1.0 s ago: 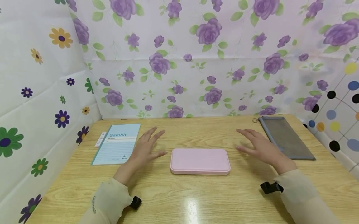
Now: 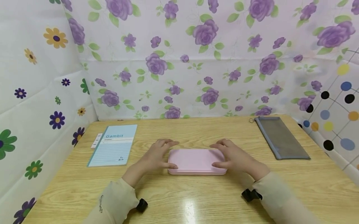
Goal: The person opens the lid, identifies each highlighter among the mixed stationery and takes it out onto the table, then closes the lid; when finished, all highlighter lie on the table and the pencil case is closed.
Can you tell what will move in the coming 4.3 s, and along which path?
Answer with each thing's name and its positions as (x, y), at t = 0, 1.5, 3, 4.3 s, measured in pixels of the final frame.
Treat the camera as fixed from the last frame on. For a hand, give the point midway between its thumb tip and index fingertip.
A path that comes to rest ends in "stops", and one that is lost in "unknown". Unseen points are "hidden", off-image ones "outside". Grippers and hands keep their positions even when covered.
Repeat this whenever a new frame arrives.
right hand: (208, 154) (201, 160) (201, 159) (202, 155)

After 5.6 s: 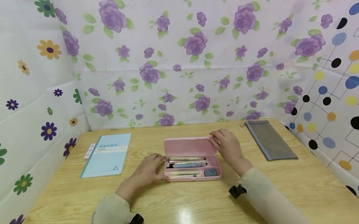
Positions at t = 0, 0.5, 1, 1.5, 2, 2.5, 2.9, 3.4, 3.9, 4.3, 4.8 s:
right hand: (206, 137) (206, 135) (205, 135) (205, 140) (205, 142) (205, 144) (205, 143) (208, 138) (207, 139) (206, 145) (205, 155)

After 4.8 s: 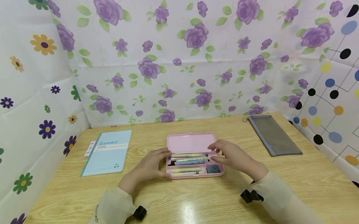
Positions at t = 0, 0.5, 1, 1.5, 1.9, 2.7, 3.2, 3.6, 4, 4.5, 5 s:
pale yellow highlighter: (191, 159) (191, 159) (191, 159) (191, 159) (192, 159) (194, 154) (207, 146) (217, 145) (226, 146) (234, 148) (238, 150)
right hand: (207, 152) (204, 156) (202, 158) (202, 158) (202, 157) (206, 152) (217, 145) (227, 144) (235, 145) (243, 148) (246, 150)

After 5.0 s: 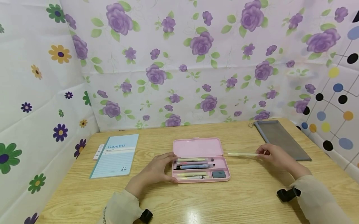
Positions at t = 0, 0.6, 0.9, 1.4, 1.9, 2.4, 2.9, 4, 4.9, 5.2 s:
right hand: (252, 154) (251, 157) (250, 156) (251, 156) (250, 150) (242, 144) (227, 147) (208, 162) (206, 166) (206, 166)

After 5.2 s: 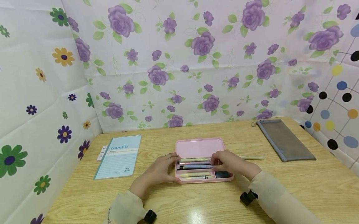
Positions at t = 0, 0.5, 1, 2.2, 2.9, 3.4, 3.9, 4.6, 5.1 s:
light blue highlighter: (199, 166) (199, 167) (200, 164) (217, 149) (231, 150) (242, 156) (246, 159) (249, 162) (249, 163)
right hand: (209, 166) (209, 166) (211, 162) (228, 149) (242, 151) (251, 156) (255, 160) (257, 163) (256, 164)

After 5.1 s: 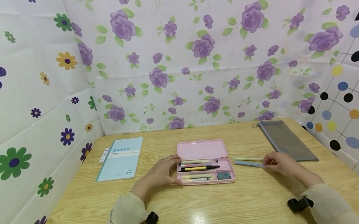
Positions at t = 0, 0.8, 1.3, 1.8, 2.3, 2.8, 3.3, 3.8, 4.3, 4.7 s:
right hand: (258, 166) (258, 166) (257, 163) (254, 156) (246, 149) (234, 150) (221, 155) (211, 158) (207, 160) (207, 161)

